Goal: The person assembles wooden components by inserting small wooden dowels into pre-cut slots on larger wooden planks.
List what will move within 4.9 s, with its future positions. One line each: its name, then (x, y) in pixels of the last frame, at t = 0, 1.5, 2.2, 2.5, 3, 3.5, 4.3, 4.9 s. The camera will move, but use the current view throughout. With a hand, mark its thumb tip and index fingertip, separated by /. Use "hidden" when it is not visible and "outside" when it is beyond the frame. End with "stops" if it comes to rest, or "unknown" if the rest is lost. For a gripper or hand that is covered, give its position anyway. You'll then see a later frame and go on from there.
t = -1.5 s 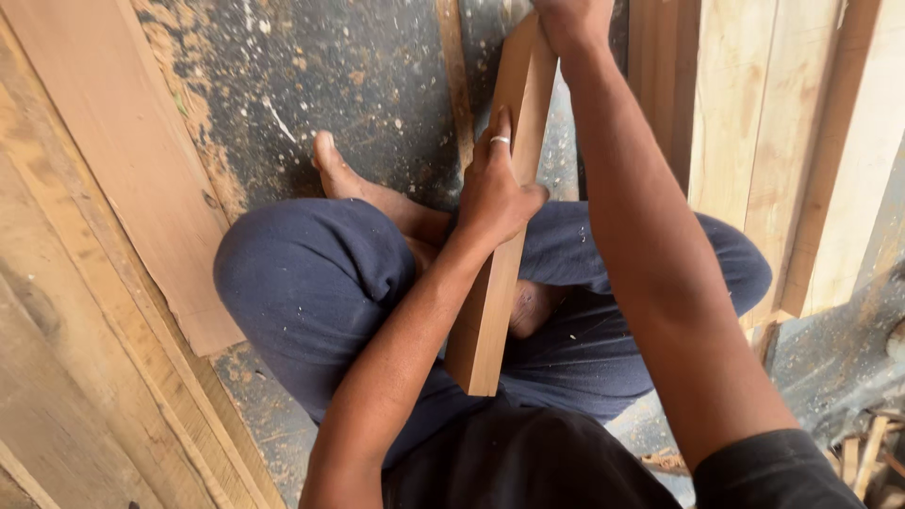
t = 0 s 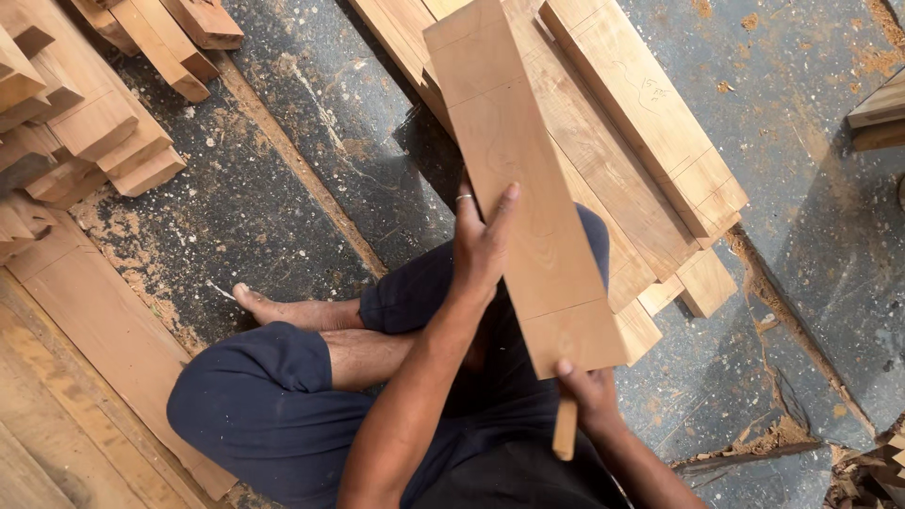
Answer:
small wooden marking gauge: (566, 424) (630, 198) (661, 194) (643, 154) (481, 236) (473, 248) (467, 244) (447, 266)
smooth pinkish-brown wooden plank: (523, 191) (598, 149) (609, 159) stops
long light plank with pencil lines: hidden hidden hidden hidden hidden outside outside (139, 318)
left hand: (511, 196)/(485, 174) (380, 268)/(390, 252) (381, 265)/(392, 249) (387, 271)/(391, 260) (55, 215)/(38, 197) outside outside (61, 300)/(3, 247)
right hand: (563, 367)/(560, 350) (605, 202)/(636, 182) (656, 152)/(704, 139) (648, 103)/(663, 96) (454, 172)/(459, 164) (444, 194)/(451, 184) (440, 190)/(444, 181) (397, 209)/(384, 191)

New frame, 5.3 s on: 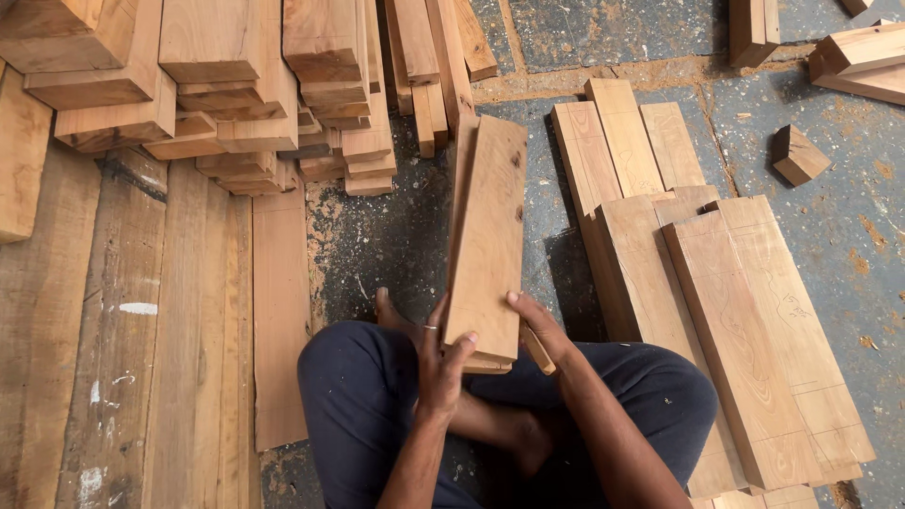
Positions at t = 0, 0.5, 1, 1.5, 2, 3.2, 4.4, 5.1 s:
small wooden marking gauge: (537, 349) (537, 312) (545, 307) (546, 260) (556, 269) (490, 307) hidden (490, 276)
wooden plank with dark knots and mottled grain: (489, 238) (534, 211) (492, 216) (475, 229) (482, 231) (501, 271) hidden (475, 291)
long light plank with pencil lines: (462, 240) (512, 170) (509, 234) stops
left hand: (470, 341)/(451, 298) (501, 299)/(479, 272) (485, 308)/(470, 291) (469, 299)/(465, 286) (479, 301)/(474, 290) (504, 306)/(483, 282) (507, 303)/(497, 306) (503, 311)/(486, 291)
right hand: (511, 292)/(491, 292) (525, 274)/(528, 260) (549, 260)/(537, 261) (569, 273)/(562, 267) (561, 293)/(562, 270) (471, 315)/(501, 302) (478, 291)/(504, 283) (477, 298)/(507, 281)

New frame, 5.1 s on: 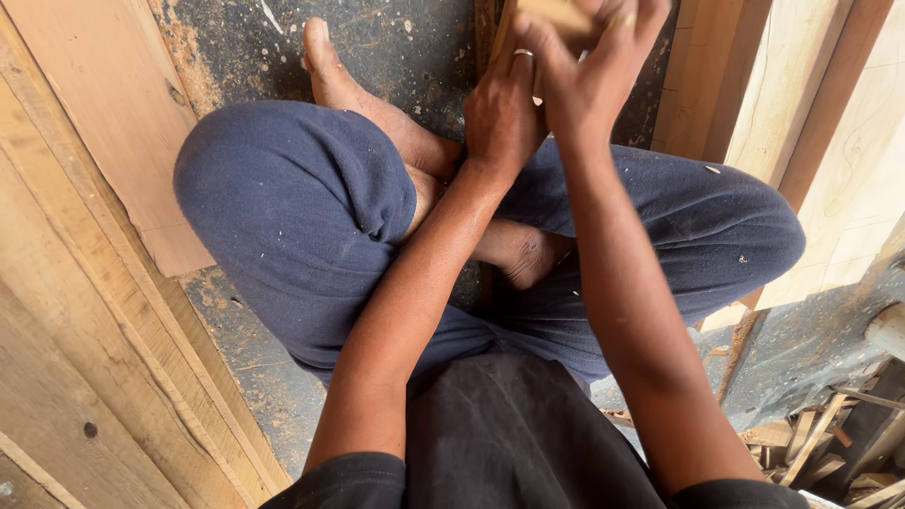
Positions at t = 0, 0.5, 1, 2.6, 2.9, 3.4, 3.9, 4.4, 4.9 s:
small wooden marking gauge: (556, 17) outside hidden hidden outside (679, 97) (688, 93) (664, 84) (587, 45)
wooden plank with dark knots and mottled grain: (506, 35) outside outside outside outside outside outside outside outside
left hand: (541, 79)/(525, 39) (593, 87)/(525, 9) outside outside outside outside outside (559, 69)/(529, 38) (580, 101)/(550, 53)
right hand: (522, 59)/(579, 33) outside outside unknown

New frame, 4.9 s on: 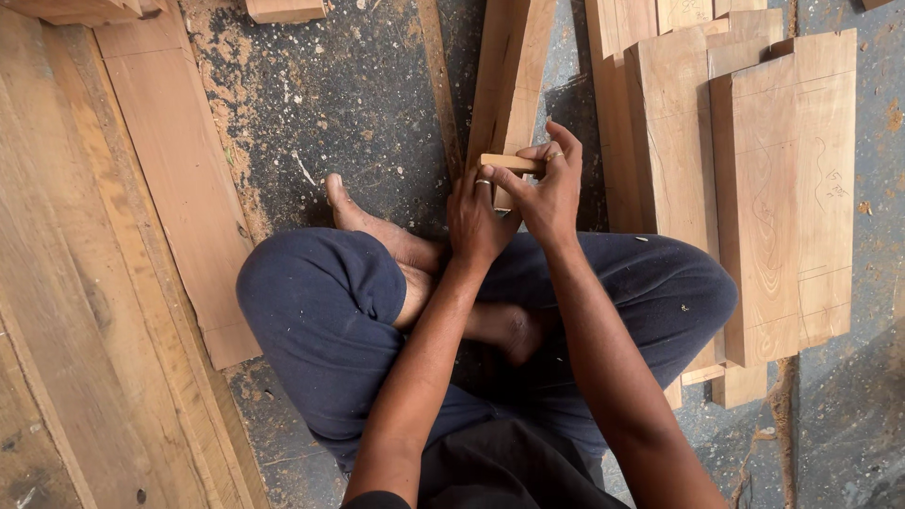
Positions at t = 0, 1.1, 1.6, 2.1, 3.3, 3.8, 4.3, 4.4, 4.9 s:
small wooden marking gauge: (512, 164) (496, 165) (501, 122) hidden (508, 65) hidden hidden hidden (560, 384)
wooden plank with dark knots and mottled grain: (520, 78) (513, 107) (512, 97) (512, 112) (497, 221) (496, 209) (498, 206) (500, 204) (458, 206)
left hand: (522, 202)/(490, 171) (509, 187)/(487, 147) (511, 188)/(482, 135) (517, 194)/(483, 148) (515, 176)/(490, 118) (514, 172)/(486, 103) (511, 172)/(485, 102) (513, 176)/(484, 108) (472, 220)/(444, 187)
right hand: (489, 172)/(524, 165) (472, 165)/(514, 133) (478, 129)/(527, 95) (503, 31)/(526, 22) (481, 75)/(527, 65) unknown

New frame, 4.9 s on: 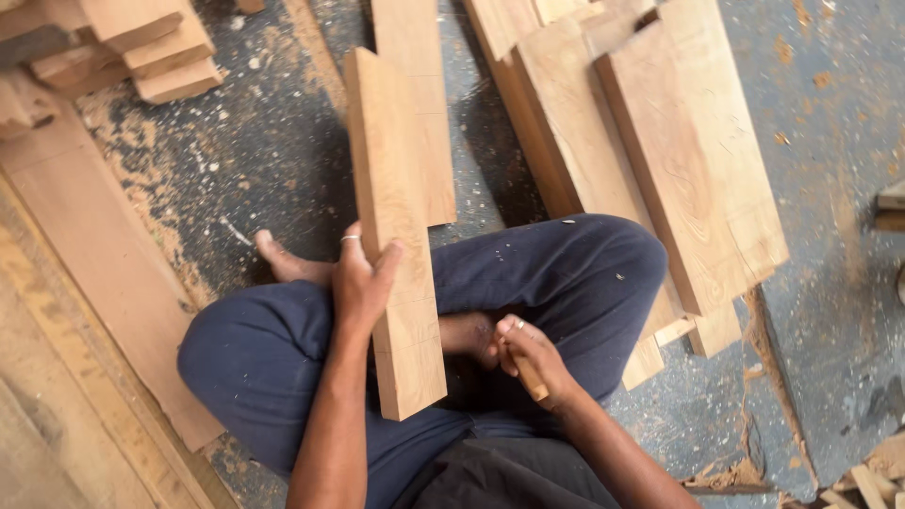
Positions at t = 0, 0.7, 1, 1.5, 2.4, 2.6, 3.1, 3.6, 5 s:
small wooden marking gauge: (529, 375) (749, 412) (799, 354) (739, 335) (731, 213) (724, 204) (730, 207) (727, 209) (734, 218)
wooden plank with dark knots and mottled grain: (396, 233) (636, 208) (670, 177) (640, 175) (632, 181) (623, 176) stops
long light plank with pencil lines: (420, 92) (420, 92) (420, 92) (420, 92) (420, 92) (420, 92) (420, 92) (435, 38) (432, 52)
left hand: (404, 242)/(375, 219) (662, 210)/(627, 200) (598, 224)/(580, 201) (457, 237)/(461, 217) (614, 167)/(589, 174) (604, 156)/(585, 165) (536, 138)/(509, 119) (483, 180)/(419, 128) outside
right hand: (509, 318)/(500, 335) (757, 355)/(735, 359) (826, 325)/(810, 325) (762, 316)/(748, 322) (751, 180)/(783, 184) (741, 173)/(779, 175) (747, 174)/(785, 178) (741, 175)/(786, 177) (738, 165)/(737, 179)

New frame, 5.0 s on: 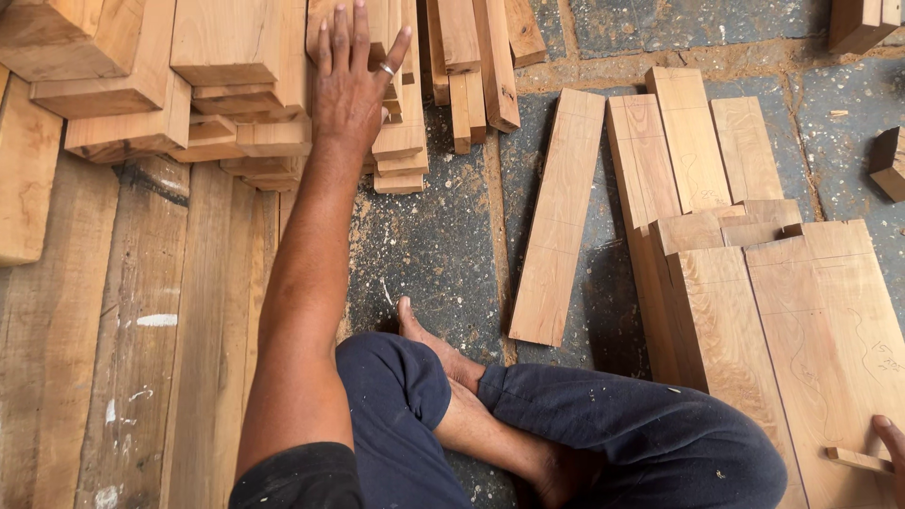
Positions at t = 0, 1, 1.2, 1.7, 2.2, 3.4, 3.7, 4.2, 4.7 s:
small wooden marking gauge: (858, 460) (858, 477) (862, 470) (884, 421) (569, 326) (444, 258) (453, 264) (457, 297) (463, 356)
bunch of stacked reddish wooden planks: (351, 28) (347, 11) (348, 13) (361, 60) (354, 85) (353, 114) (367, 108) (371, 125) (400, 157)
left hand: (368, 97)/(406, 23) (388, 115)/(388, 65) (388, 118)/(391, 72) (407, 183)/(416, 141) (334, 182)/(285, 165) (341, 215)/(377, 210) (349, 158)/(390, 161) (345, 154)/(383, 155) (369, 172)/(404, 164)
right hand: (859, 396)/(861, 413) (875, 412)/(881, 414) (870, 411)/(879, 409) (900, 410)/outside (551, 276)/(549, 253) (437, 214)/(427, 230) (442, 218)/(435, 234) (448, 243)/(434, 260) (460, 294)/(451, 308)

